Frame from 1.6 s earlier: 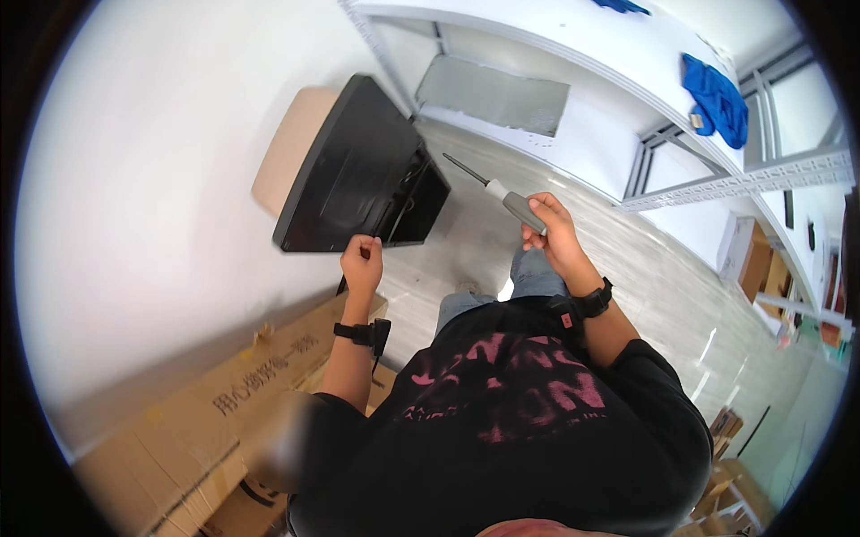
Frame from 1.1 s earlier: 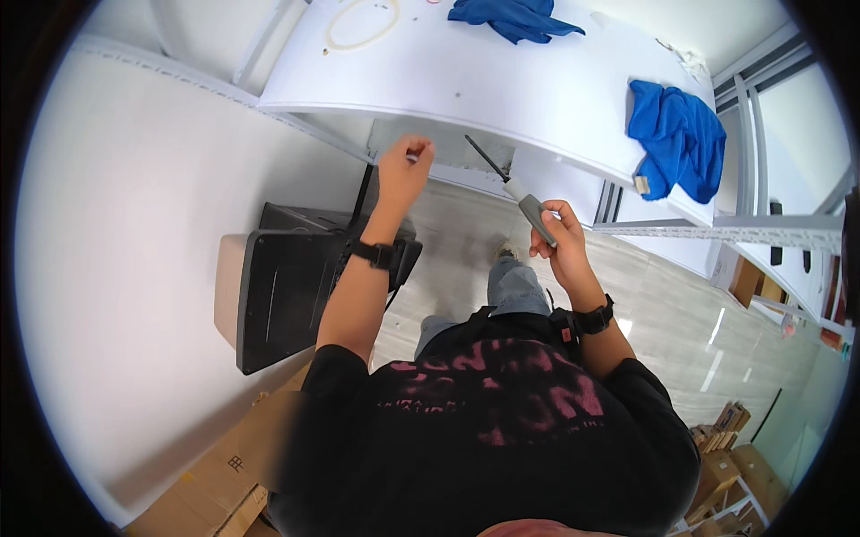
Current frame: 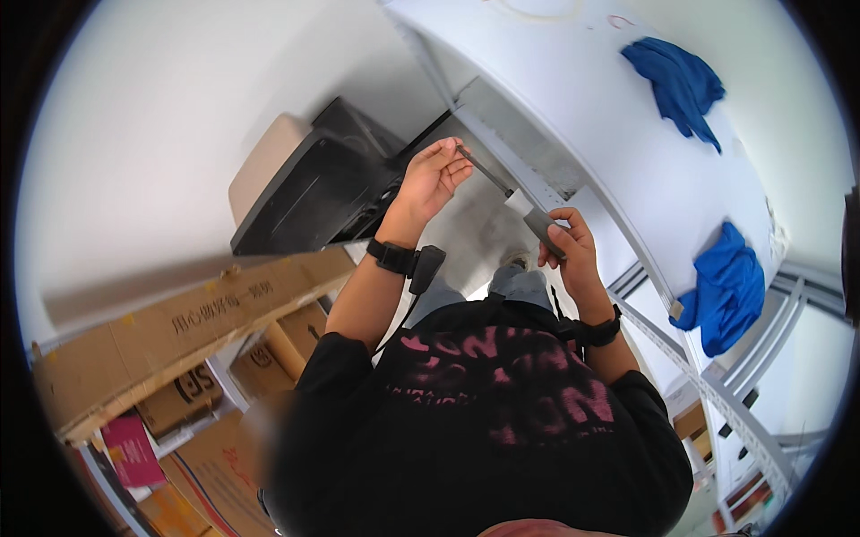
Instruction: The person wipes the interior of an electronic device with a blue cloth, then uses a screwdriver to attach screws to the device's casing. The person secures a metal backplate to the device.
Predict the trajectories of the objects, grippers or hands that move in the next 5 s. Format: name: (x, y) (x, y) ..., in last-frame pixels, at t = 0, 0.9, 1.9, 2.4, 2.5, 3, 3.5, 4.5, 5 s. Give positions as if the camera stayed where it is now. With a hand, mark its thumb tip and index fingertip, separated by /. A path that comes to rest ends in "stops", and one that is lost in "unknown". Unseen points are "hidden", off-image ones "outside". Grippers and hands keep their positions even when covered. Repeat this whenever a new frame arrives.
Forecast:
gray-handled screwdriver: (519, 203) (356, 292) (344, 278) (342, 276) (344, 276) stops
small screw: (457, 146) (328, 263) (318, 248) stops
left hand: (448, 139)/(458, 143) (326, 261)/(334, 261) (322, 244)/(316, 236) (322, 245)/(317, 230) (322, 244)/(317, 230) (323, 243)/(319, 234) stops
right hand: (553, 226)/(549, 218) (368, 308)/(374, 296) (353, 298)/(358, 284) (354, 298)/(361, 288) (356, 295)/(363, 289) (357, 291)/(365, 287) (365, 286)/(368, 286) stops

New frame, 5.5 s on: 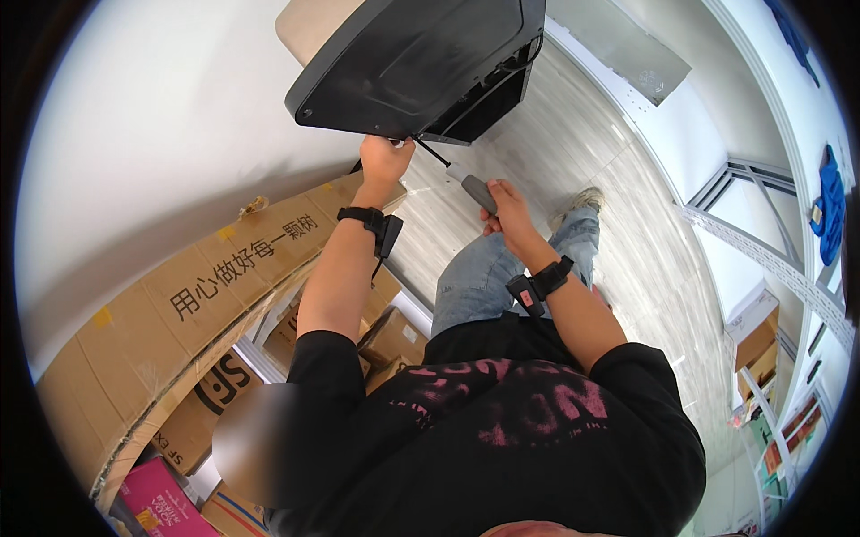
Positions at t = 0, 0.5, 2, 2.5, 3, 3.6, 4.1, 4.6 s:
gray-handled screwdriver: (457, 172) (523, 188) (585, 89) (578, 88) (588, 81) (592, 57) (576, 31) (564, 42)
vented metal backplate: (618, 40) (618, 40) (618, 40) (623, 47) (628, 47) (658, 49) (630, 53) (617, 68)
left hand: (407, 138)/(401, 130) (410, 139)/(398, 123) (593, 92)/(591, 89) (588, 90)/(586, 90) (599, 86)/(594, 85) (604, 63)/(599, 61) (594, 29)/(577, 14) (579, 39)/(569, 40)
right hand: (492, 180)/(482, 192) (558, 199)/(548, 212) (666, 92)/(669, 95) (648, 93)/(644, 92) (651, 76)/(652, 73) (704, 57)/(703, 54) (700, 44)/(695, 41) (678, 50)/(672, 48)

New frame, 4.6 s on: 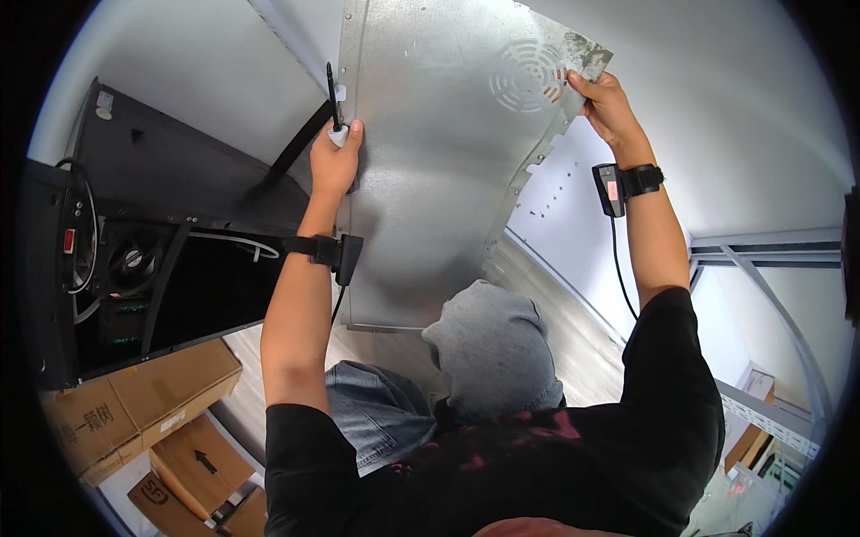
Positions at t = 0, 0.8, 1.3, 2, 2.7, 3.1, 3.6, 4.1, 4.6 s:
gray-handled screwdriver: (339, 136) (415, 147) (415, 154) (256, 329) (228, 383) (228, 376) (215, 375) (209, 369) (207, 352)
vented metal backplate: (437, 154) (486, 167) (494, 153) (307, 241) (216, 373) (216, 360) (206, 352) (203, 349) (203, 333)
left hand: (361, 121)/(354, 129) (435, 139)/(417, 145) (437, 145)/(419, 154) (250, 296)/(255, 308) (223, 365)/(231, 372) (224, 359)/(226, 357) (210, 358)/(211, 354) (204, 351)/(208, 352) (203, 338)/(202, 336)
right hand: (570, 72)/(560, 74) (580, 173)/(584, 175) (578, 163)/(582, 165) (515, 72)/(510, 74) (277, 230)/(285, 226) (235, 203)/(250, 205) (211, 190)/(225, 188) (195, 187)/(210, 186) (222, 187)/(233, 186)

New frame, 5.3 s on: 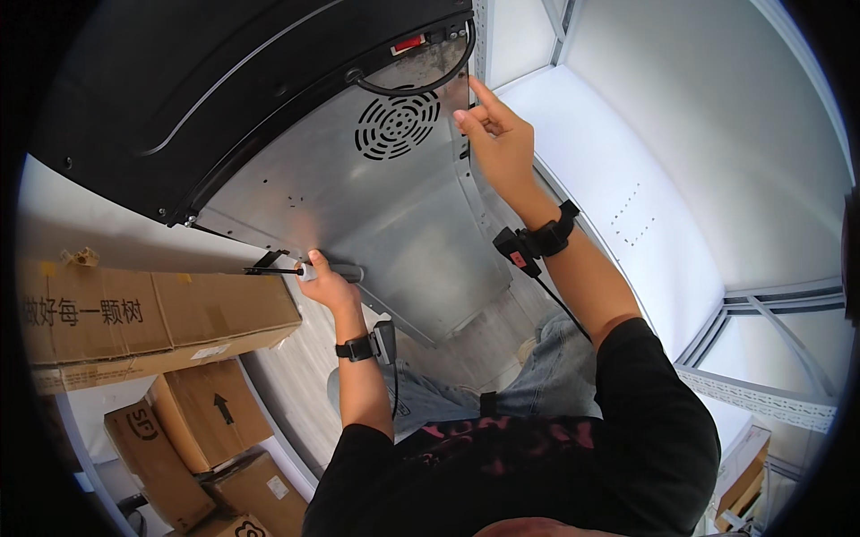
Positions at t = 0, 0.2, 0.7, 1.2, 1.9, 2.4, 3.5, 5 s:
gray-handled screwdriver: (306, 271) (306, 273) (307, 273) (306, 272) (307, 273) (307, 273) (315, 270) (569, 171)
left hand: (312, 250)/(308, 249) (311, 251)/(308, 249) (313, 251)/(307, 248) (312, 250)/(306, 247) (312, 251)/(307, 249) (313, 250)/(308, 251) (318, 249)/(317, 252) (576, 165)/(578, 165)
right hand: (457, 114)/(470, 81) (453, 117)/(469, 79) (449, 116)/(469, 76) (447, 113)/(468, 76) (470, 85)/(470, 78) (462, 82)/(467, 78) (465, 80)/(468, 68) (567, 200)/(568, 181)

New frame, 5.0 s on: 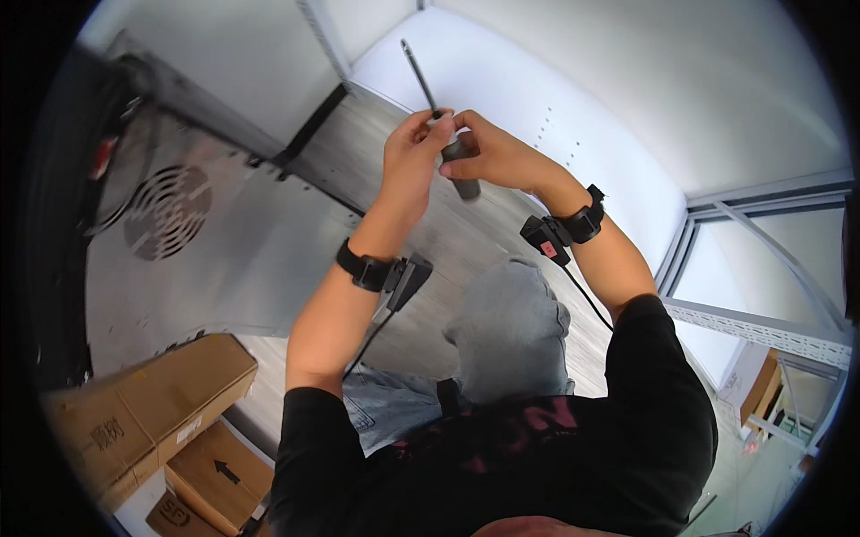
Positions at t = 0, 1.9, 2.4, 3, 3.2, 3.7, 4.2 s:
gray-handled screwdriver: (443, 128) (259, 434) (235, 413) (232, 398) (230, 397) (236, 393) (243, 393)
vented metal backplate: (222, 248) (222, 248) (310, 294) (309, 286) (308, 289) (307, 291) (313, 286)
left hand: (447, 119)/(454, 116) (244, 411)/(250, 405) (287, 344)/(289, 341) (295, 332)/(299, 328) stops
right hand: (450, 165)/(449, 139) (263, 422)/(229, 433) (249, 402)/(206, 410) (251, 387)/(199, 395) (244, 383)/(200, 392) (245, 374)/(198, 384) (254, 373)/(196, 381)

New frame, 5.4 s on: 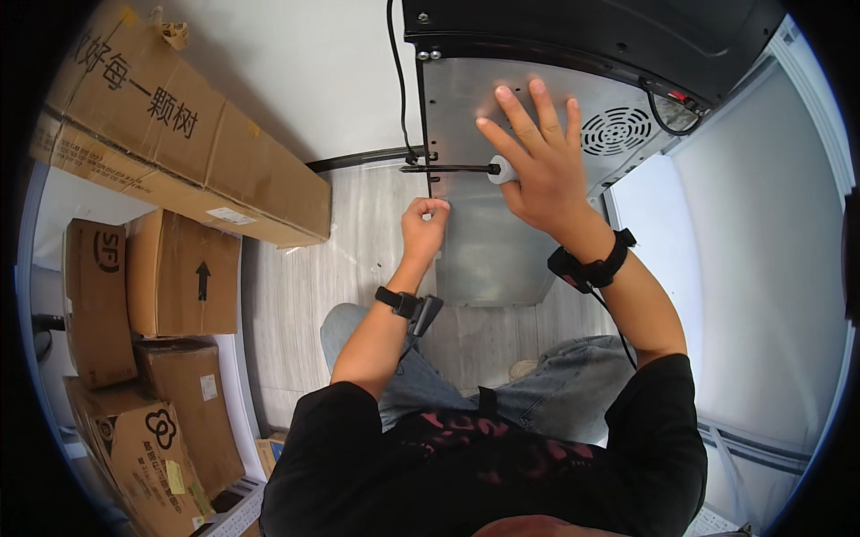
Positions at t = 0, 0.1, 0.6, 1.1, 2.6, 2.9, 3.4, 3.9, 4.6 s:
gray-handled screwdriver: (500, 169) (499, 172) (509, 165) (518, 154) (548, 162) (601, 209) (681, 223) (691, 212) (694, 210)
vented metal backplate: (499, 185) (496, 186) (502, 185) (512, 188) (533, 178) (549, 166) stops
small screw: hidden hidden hidden (428, 160) (463, 94) hidden hidden hidden hidden
left hand: (445, 209)/(447, 211) (446, 209)/(448, 211) (443, 205)/(444, 204) (423, 166)/(423, 162) (462, 92)/(445, 82) (540, 171)/(542, 158) (677, 158)/(680, 172) (680, 152)/(682, 156) (679, 147)/(682, 153)
right hand: (520, 165)/(485, 125) (520, 165)/(486, 125) (528, 162)/(495, 117) (538, 151)/(505, 100) (563, 162)/(544, 113) (596, 236)/(605, 203) (672, 261)/(688, 236) (689, 252)/(704, 231) (696, 260)/(715, 235)

